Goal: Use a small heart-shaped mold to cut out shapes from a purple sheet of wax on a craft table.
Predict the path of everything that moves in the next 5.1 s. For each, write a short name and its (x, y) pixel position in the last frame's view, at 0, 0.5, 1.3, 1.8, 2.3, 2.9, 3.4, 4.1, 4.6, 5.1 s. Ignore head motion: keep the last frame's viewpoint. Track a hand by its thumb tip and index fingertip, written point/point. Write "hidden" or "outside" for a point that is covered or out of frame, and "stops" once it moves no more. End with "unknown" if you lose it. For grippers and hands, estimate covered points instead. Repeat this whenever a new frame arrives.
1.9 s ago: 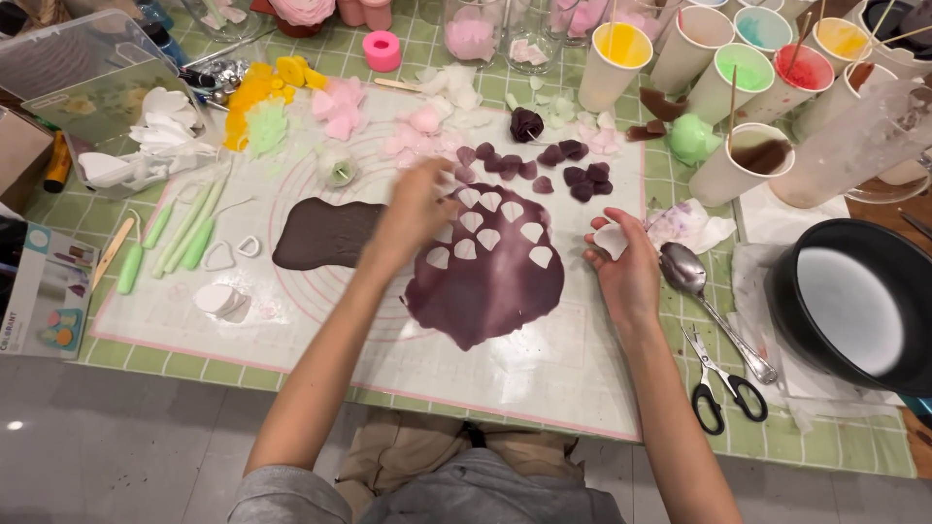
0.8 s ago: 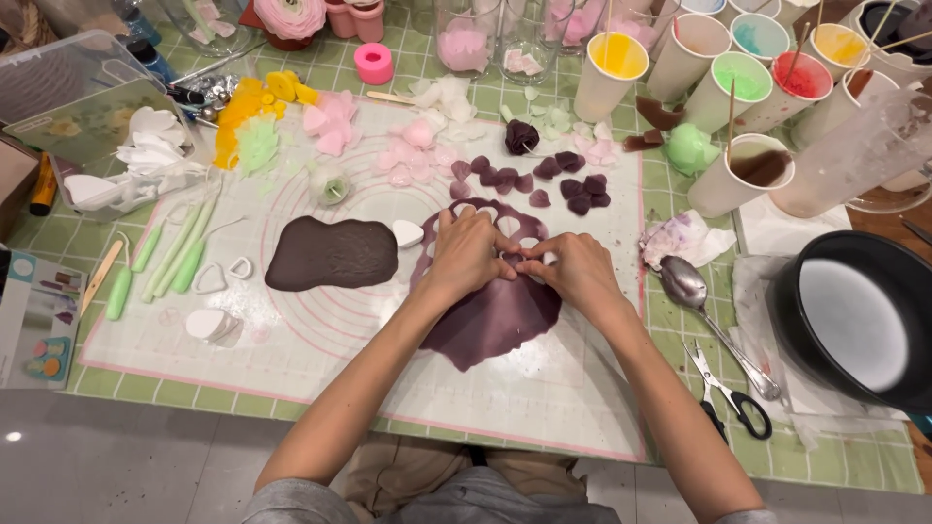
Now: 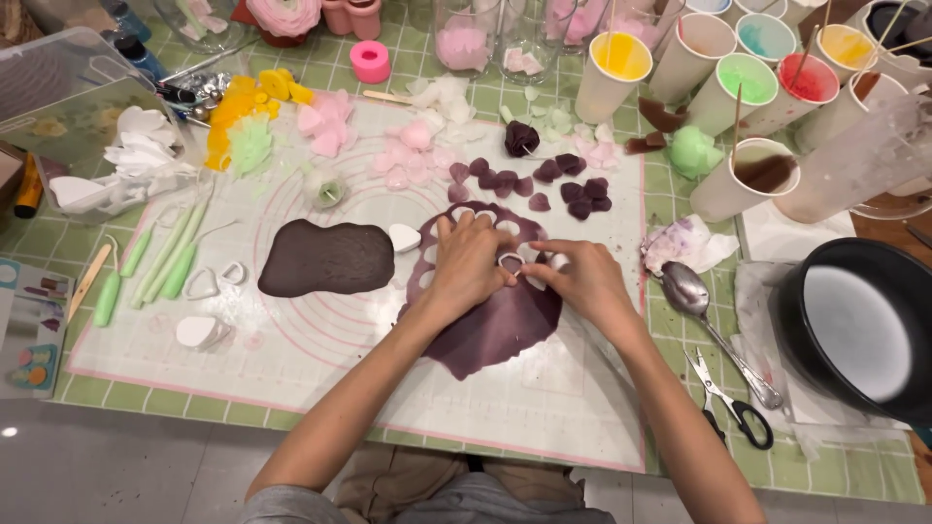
small white heart-shaped cutter: (511, 265) (515, 268) (512, 264) (521, 265) (516, 267) (509, 248) (482, 241) (447, 232) stops
white petal mold, hollow half: (559, 261) (597, 260) (590, 265) (565, 276) (556, 267) (585, 262) stops
left hand: (514, 283)/(513, 247) (512, 284)/(514, 258) (517, 286)/(511, 257) (512, 278)/(503, 260) (517, 282)/(503, 268) (518, 268)/(507, 242) (489, 258)/(494, 248) (510, 284)/(516, 259) (510, 278)/(517, 261) (456, 234)/(466, 223)
right hand: (524, 272)/(532, 249) (564, 254)/(558, 251) (558, 259)/(553, 251) (533, 270)/(531, 251) (524, 280)/(528, 269) (553, 256)/(548, 241) (548, 266)/(544, 252) stops

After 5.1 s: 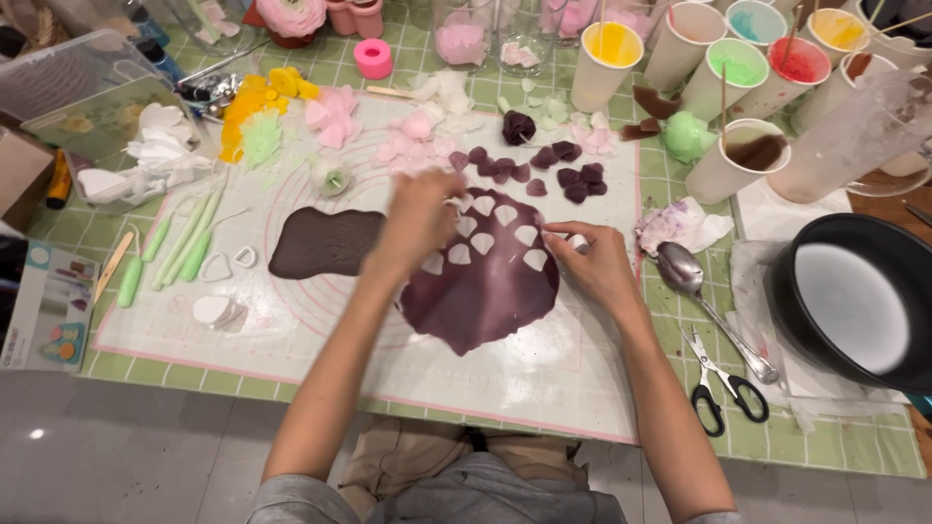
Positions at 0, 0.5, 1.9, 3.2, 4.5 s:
small white heart-shaped cutter: (445, 211) (445, 211) (458, 277) (463, 274) (466, 259)
white petal mold, hollow half: (577, 240) (577, 243) (506, 268) (499, 272) (523, 289)
left hand: (453, 211)/(462, 200) (399, 240)/(404, 209) (463, 293)/(464, 260) (460, 284)/(457, 270) (468, 260)/(469, 240)
right hand: (546, 239)/(545, 228) (546, 242)/(543, 232) (474, 292)/(477, 264) (477, 289)/(475, 270) (486, 302)/(482, 253)

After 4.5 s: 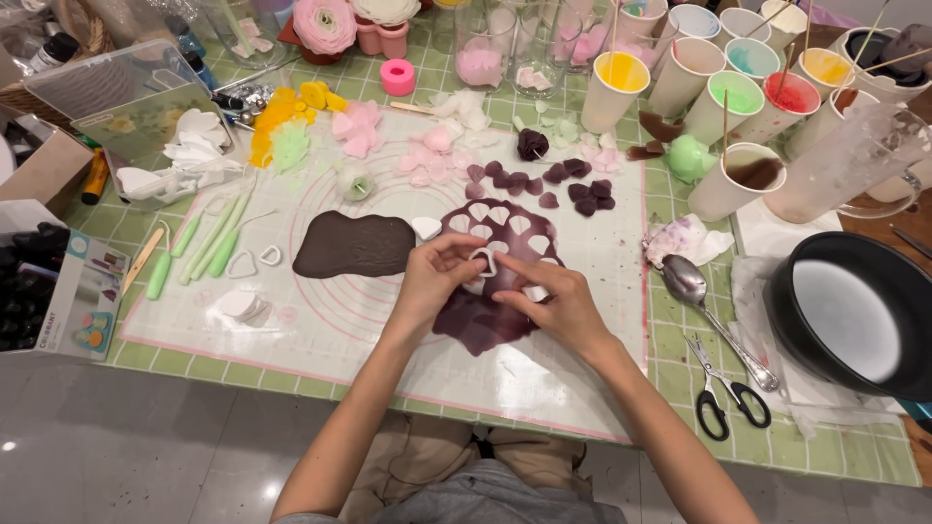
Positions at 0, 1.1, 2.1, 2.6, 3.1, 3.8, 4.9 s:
small white heart-shaped cutter: (482, 262) (501, 265) (408, 204) stops
white petal mold, hollow half: (534, 293) (557, 281) (538, 266) (533, 273) (533, 268) (527, 271) (534, 264)
white petal mold, solid press half: (425, 227) (425, 227) (425, 227) (425, 227) (425, 227) (425, 227) (527, 259)
purple wax petal: (482, 263) (510, 265) (527, 252) (527, 267) (527, 265) (527, 269) hidden
left hand: (482, 265)/(484, 247) (501, 258)/(506, 253) (515, 244)/(516, 243) (528, 268)/(519, 259) (529, 274)/(518, 267) (512, 250)/(505, 238) (534, 285)/(535, 236)
right hand: (499, 304)/(497, 257) (524, 274)/(520, 260) (562, 247)/(528, 244) (547, 252)/(519, 255) (548, 253)/(521, 257) (548, 254)/(521, 254) (551, 246)/(528, 253)

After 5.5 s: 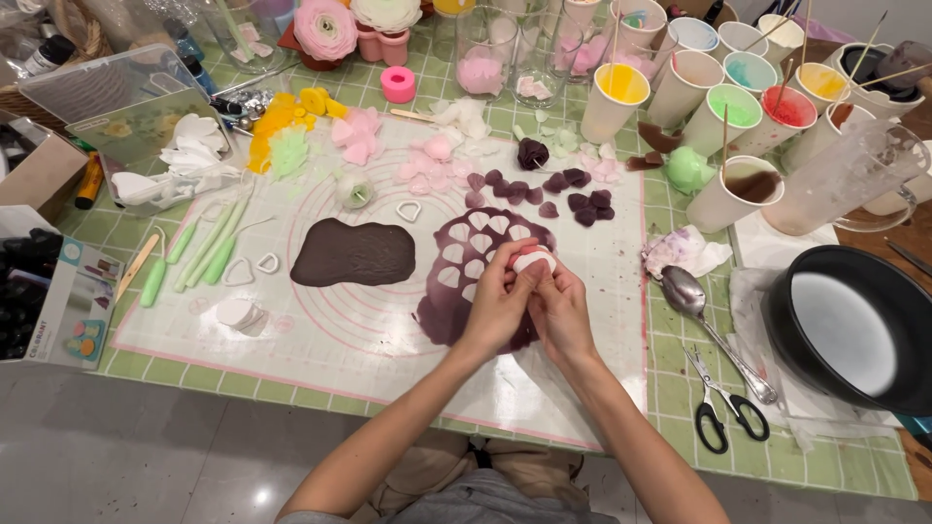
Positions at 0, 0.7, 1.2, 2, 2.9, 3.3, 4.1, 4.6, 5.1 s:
white petal mold, hollow half: (534, 266) (532, 261) (512, 258) (529, 262) (533, 259) (532, 258) (539, 263) (540, 263) (548, 268)
white petal mold, solid press half: (533, 261) (530, 256) (506, 251) (422, 239) (422, 239) (425, 239) (536, 256) (537, 255) (548, 263)
left hand: (545, 267)/(542, 244) (523, 254)/(528, 239) (505, 239)/(500, 237) (520, 260)/(522, 241) (420, 220)/(417, 207) (407, 231)/(406, 205) (538, 276)/(536, 230) (535, 262)/(524, 223) (550, 266)/(546, 255)
right hand: (540, 261)/(518, 257) (533, 251)/(513, 252) (529, 250)/(503, 243) (543, 257)/(526, 260) (554, 252)/(526, 242) (554, 253)/(524, 241) (561, 249)/(536, 250) (551, 255)/(527, 243) (554, 266)/(540, 255)

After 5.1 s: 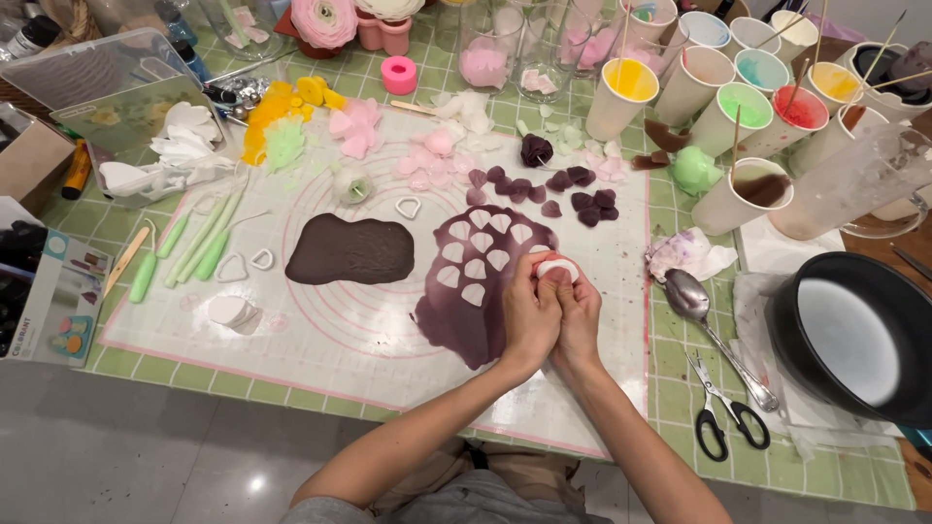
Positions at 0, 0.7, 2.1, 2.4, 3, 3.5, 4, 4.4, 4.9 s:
larger white heart-shaped cutter: (233, 268) (233, 268) (233, 268) (233, 268) (233, 268) (233, 268) (228, 270) (348, 273) (514, 277)
white petal mold, hollow half: (555, 272) (547, 261) (540, 267) (542, 263) (564, 261) (592, 261) (581, 262) (611, 282) (544, 284)
white petal mold, solid press half: (555, 266) (465, 223) (415, 229) stops
purple wax petal: hidden (546, 260) (539, 269) (540, 273) hidden hidden (548, 208) stops
left hand: (558, 270)/(553, 259) (461, 207)/(456, 209) (521, 259)/(527, 242) (526, 276)/(543, 261) (532, 238)/(539, 229) (494, 229)/(506, 206) (249, 282)/(221, 258) (219, 259)/(204, 252) (515, 274)/(513, 269)
right hand: (561, 270)/(547, 257) (574, 255)/(541, 245) (557, 271)/(546, 257) (554, 272)/(544, 266) (577, 256)/(558, 256) (611, 253)/(589, 246) (601, 250)/(577, 240) (634, 262)/(609, 259) (519, 302)/(513, 293)

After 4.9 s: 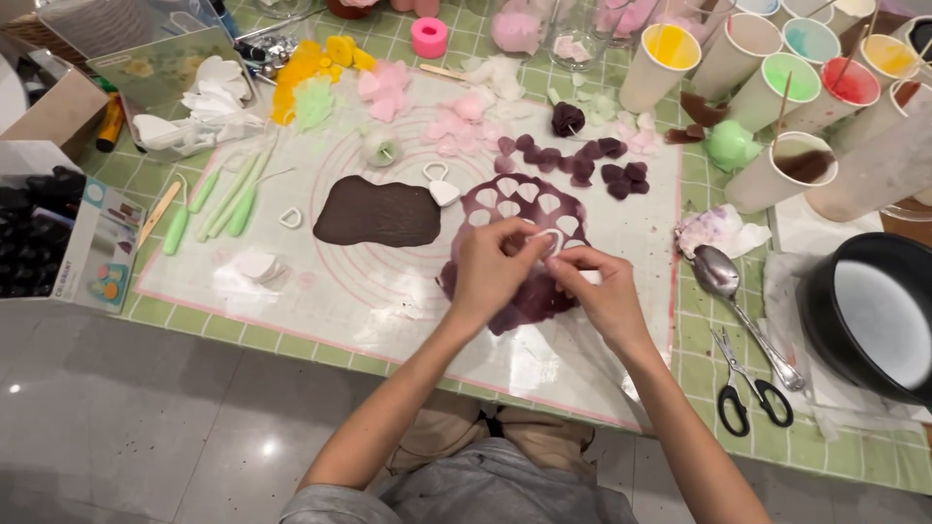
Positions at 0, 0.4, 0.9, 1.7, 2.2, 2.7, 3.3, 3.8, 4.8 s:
larger white heart-shaped cutter: (548, 242) (535, 270) (478, 271) (471, 260) (475, 258) (474, 265) (474, 265) (488, 243) (510, 265)
white petal mold, hollow half: (577, 250) (580, 265) hidden hidden hidden hidden (581, 261) (560, 273) (570, 275)
left hand: (549, 237)/(546, 233) (516, 282)/(531, 236) (475, 295)/(467, 258) (471, 279)/(464, 250) (478, 274)/(467, 255) (477, 277)/(468, 254) (466, 280)/(474, 253) (490, 249)/(490, 233) (512, 262)/(523, 250)
right hand: (550, 267)/(544, 259) (554, 270)/(548, 268) (489, 266)/(486, 259) (477, 275)/(478, 252) (479, 279)/(482, 260) (485, 276)/(482, 263) (590, 227)/(551, 229) (530, 276)/(522, 247) (535, 272)/(528, 261)

